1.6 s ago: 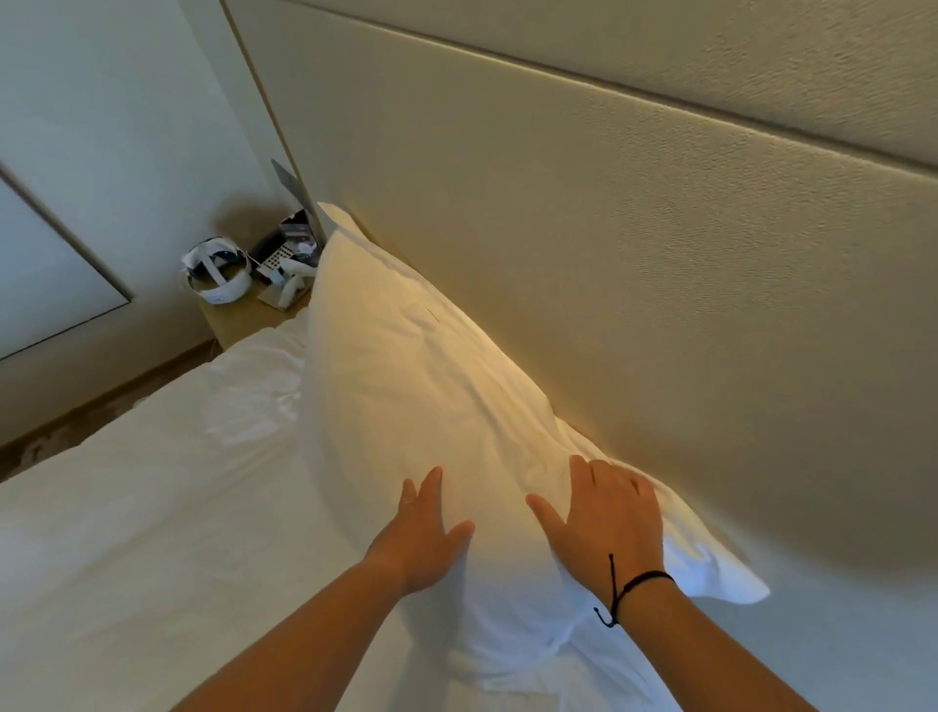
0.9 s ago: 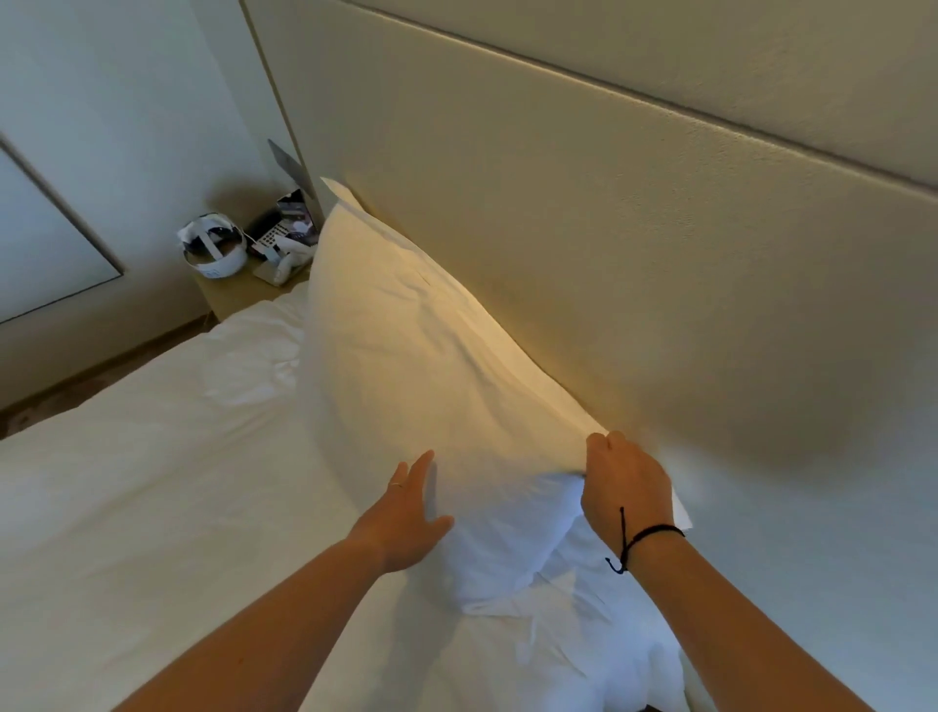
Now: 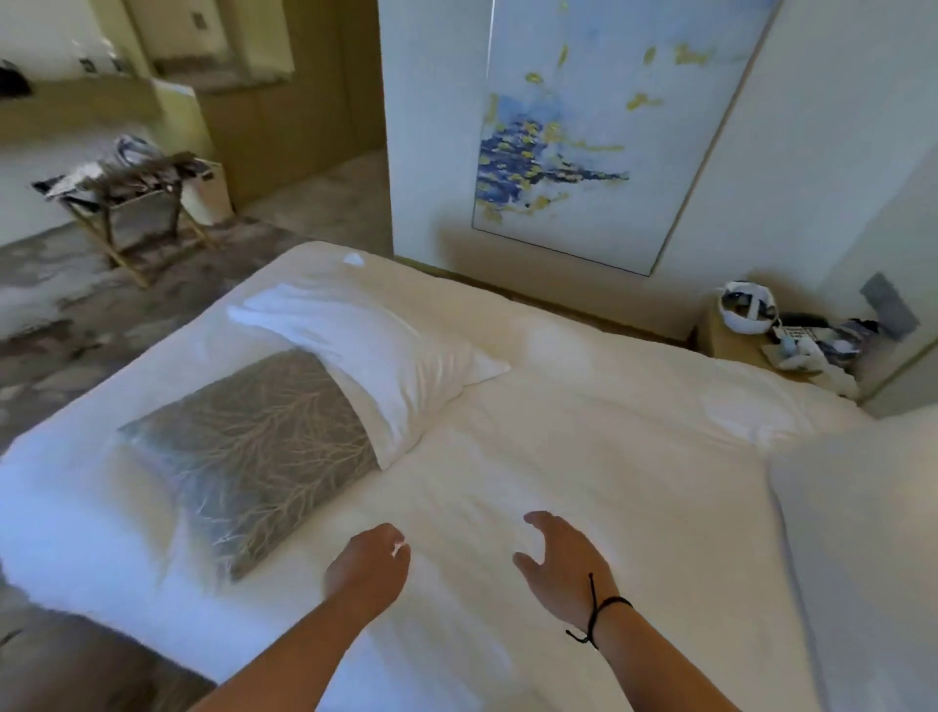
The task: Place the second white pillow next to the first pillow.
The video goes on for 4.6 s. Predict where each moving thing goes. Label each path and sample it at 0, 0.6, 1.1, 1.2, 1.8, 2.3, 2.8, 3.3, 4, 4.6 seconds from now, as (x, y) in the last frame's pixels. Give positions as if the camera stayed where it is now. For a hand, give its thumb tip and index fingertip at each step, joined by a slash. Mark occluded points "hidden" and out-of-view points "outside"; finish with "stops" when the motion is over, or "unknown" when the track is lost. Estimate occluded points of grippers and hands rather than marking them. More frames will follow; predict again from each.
smaller white pillow: (378, 349) (378, 349) (378, 349) (378, 349) (376, 343) (369, 338) (384, 389) (491, 487) (489, 484) (487, 471)
left hand: (404, 539)/(406, 538) (318, 504)/(316, 490) (294, 445)/(298, 429) (303, 437)/(301, 423) (334, 424)/(319, 404) (333, 422)/(317, 401) (399, 407)/(407, 364) (571, 546)/(577, 536) (581, 544)/(573, 480) (490, 471)/(506, 435)
right hand: (518, 546)/(525, 509) (407, 487)/(416, 457) (395, 443)/(403, 422) (389, 441)/(399, 422) (375, 422)/(388, 390) (389, 401)/(380, 398) (435, 409)/(441, 406) (631, 610)/(625, 595) (740, 602)/(730, 564) (545, 548)/(577, 513)

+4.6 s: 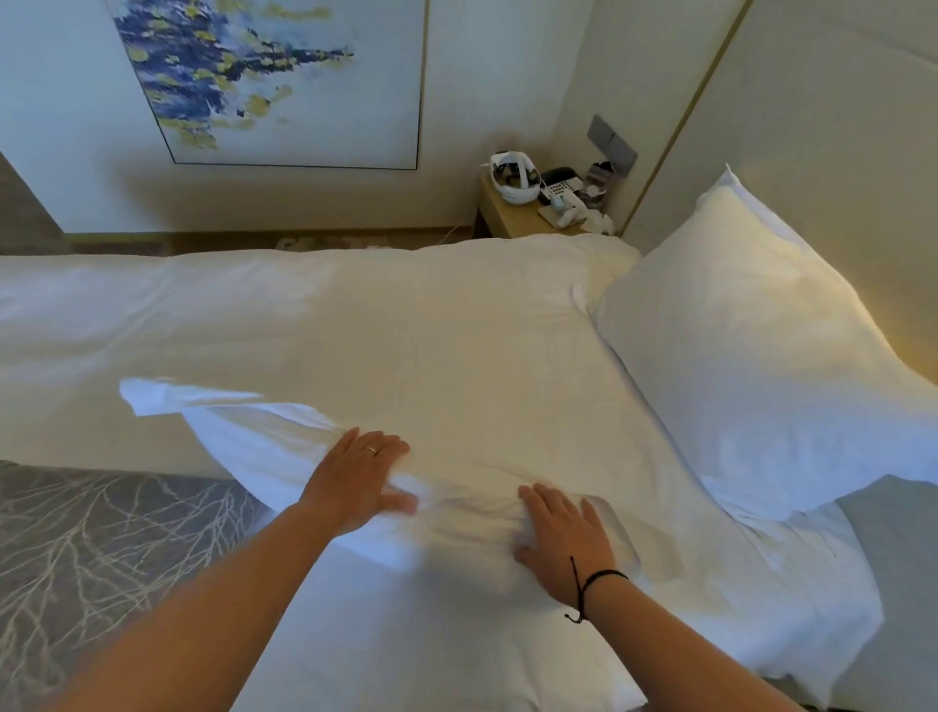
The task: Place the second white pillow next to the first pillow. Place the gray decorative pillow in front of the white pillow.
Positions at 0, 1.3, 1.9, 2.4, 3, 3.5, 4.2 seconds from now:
smaller white pillow: (403, 492) (461, 460) (632, 401) (620, 393) (645, 391) stops
gray branch-patterned pillow: (95, 565) (95, 565) (95, 565) (95, 565) (95, 565) (95, 565) outside
left hand: (418, 503)/(405, 443) (467, 369)/(470, 364) (712, 385)/(709, 339) (708, 424)/(686, 384) (437, 540)/(394, 521) outside outside
right hand: (516, 542)/(522, 484) (614, 455)/(630, 489) (776, 399)/(772, 409) (759, 410)/(770, 411) (548, 506)/(535, 472) (323, 653)/(290, 617) (188, 699)/(226, 668)

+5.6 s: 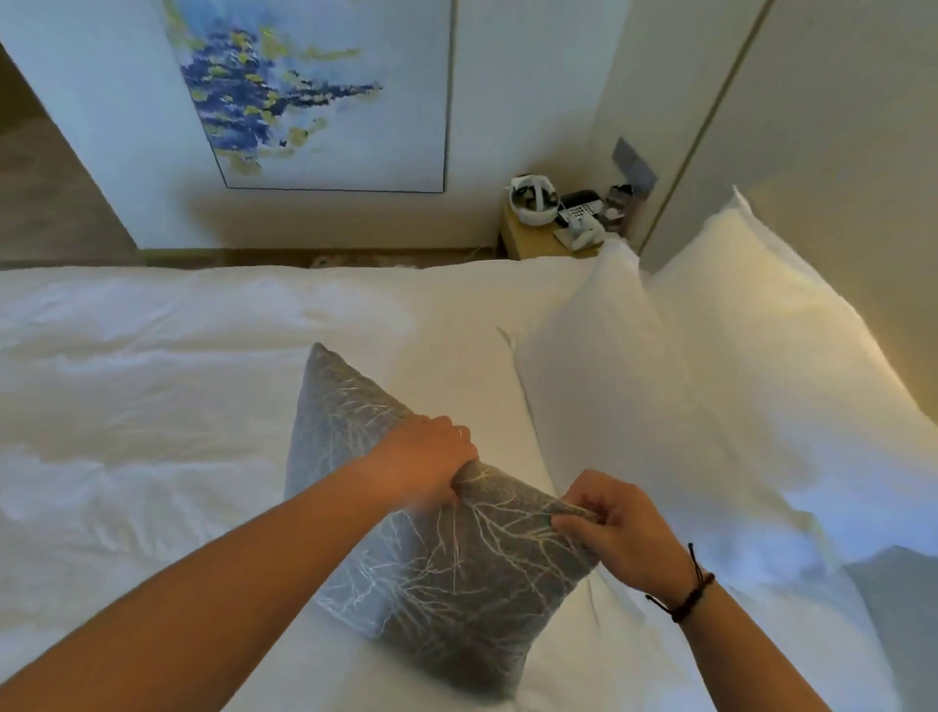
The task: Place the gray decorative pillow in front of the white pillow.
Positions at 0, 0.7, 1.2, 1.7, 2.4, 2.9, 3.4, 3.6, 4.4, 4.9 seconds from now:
large white pillow: (791, 382) (791, 382) (791, 382) (791, 382) (791, 382) (791, 382) (800, 388) (795, 393) (758, 399) (784, 379)
smaller white pillow: (645, 426) (645, 426) (645, 426) (645, 426) (641, 414) (653, 410) (710, 347) stops
gray branch-patterned pillow: (425, 536) (583, 388) (588, 377) (582, 374) (667, 301) stops
left hand: (459, 496)/(467, 470) (650, 374)/(654, 350) (661, 454)/(650, 394) (713, 469)/(697, 423) (784, 500)/(771, 480) (792, 473)/(783, 468) (839, 425)/(836, 420) (836, 392)/(828, 390) (815, 360)/(808, 359) (851, 308)/(850, 304)
right hand: (555, 521)/(569, 527) (689, 429)/(701, 439) (680, 449)/(689, 438) (788, 551)/(781, 534) (840, 544)/(842, 522) (872, 559)/(873, 542) outside (920, 427)/(930, 427) (882, 415)/(914, 433) (931, 390)/outside

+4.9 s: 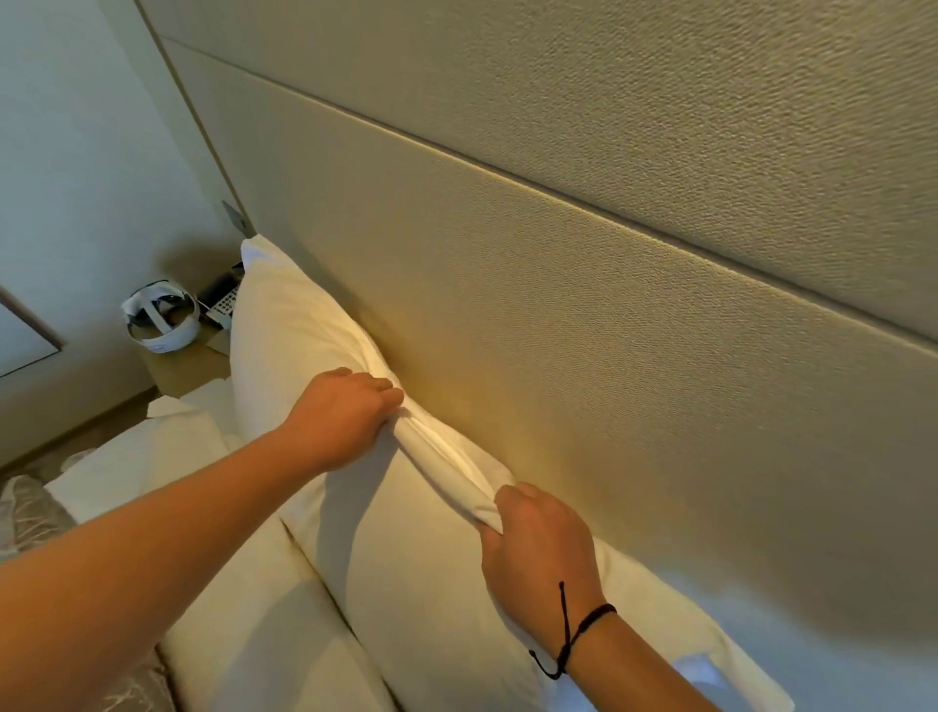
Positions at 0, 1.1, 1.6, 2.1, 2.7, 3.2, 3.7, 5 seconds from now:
large white pillow: (403, 506) (404, 503) (411, 540) (430, 568) (415, 537) (393, 514) (374, 477) (342, 437)
left hand: (385, 418)/(384, 412) (583, 579)/(566, 538) (621, 571)/(609, 570) (527, 475)/(528, 476) (469, 450)/(462, 445) (413, 418)/(414, 423) (362, 364)/(380, 337) (286, 285)/(266, 271)
right hand: (480, 523)/(497, 536) outside outside outside (680, 652)/outside (430, 440)/(434, 419) (412, 375)/(385, 371) (303, 352)/(325, 318)

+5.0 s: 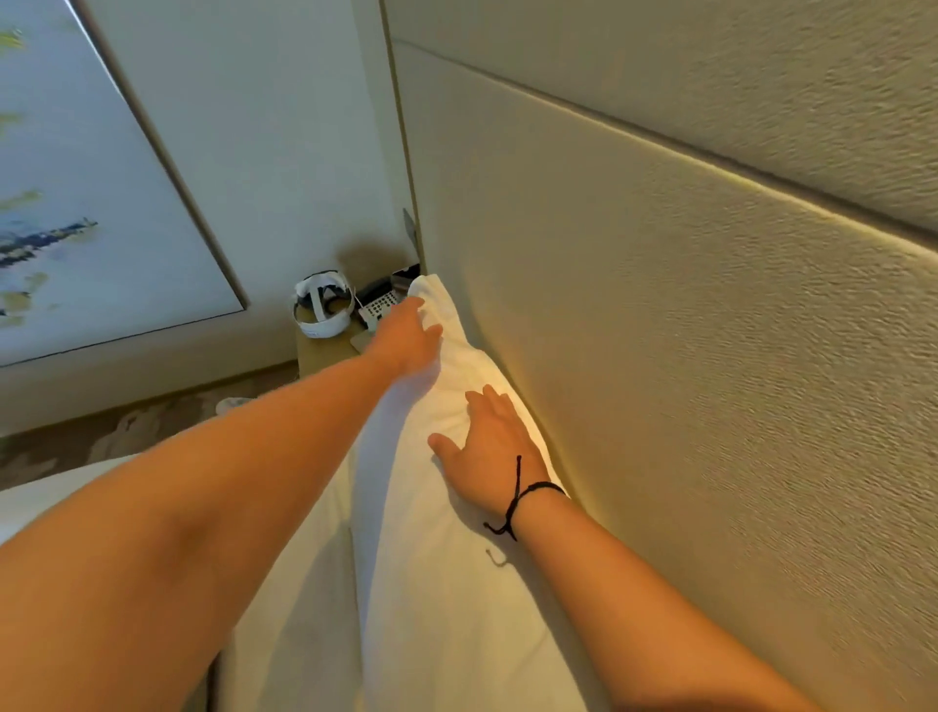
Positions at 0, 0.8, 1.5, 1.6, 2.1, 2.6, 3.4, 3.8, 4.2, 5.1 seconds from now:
large white pillow: (447, 536) (455, 503) outside stops
smaller white pillow: (300, 602) (300, 602) (311, 705) outside outside outside outside outside outside (284, 682)
left hand: (438, 325)/(422, 301) (426, 276)/(427, 276) (318, 666)/(355, 624) (324, 664)/(350, 639) (264, 661)/(265, 658) (248, 680)/(275, 667) outside outside outside (264, 484)/(293, 457)
right hand: (434, 430)/(472, 385) (458, 445)/(475, 400) (383, 564)/(389, 514) (332, 690)/(332, 659) outside outside outside outside outside (317, 641)/(296, 633)

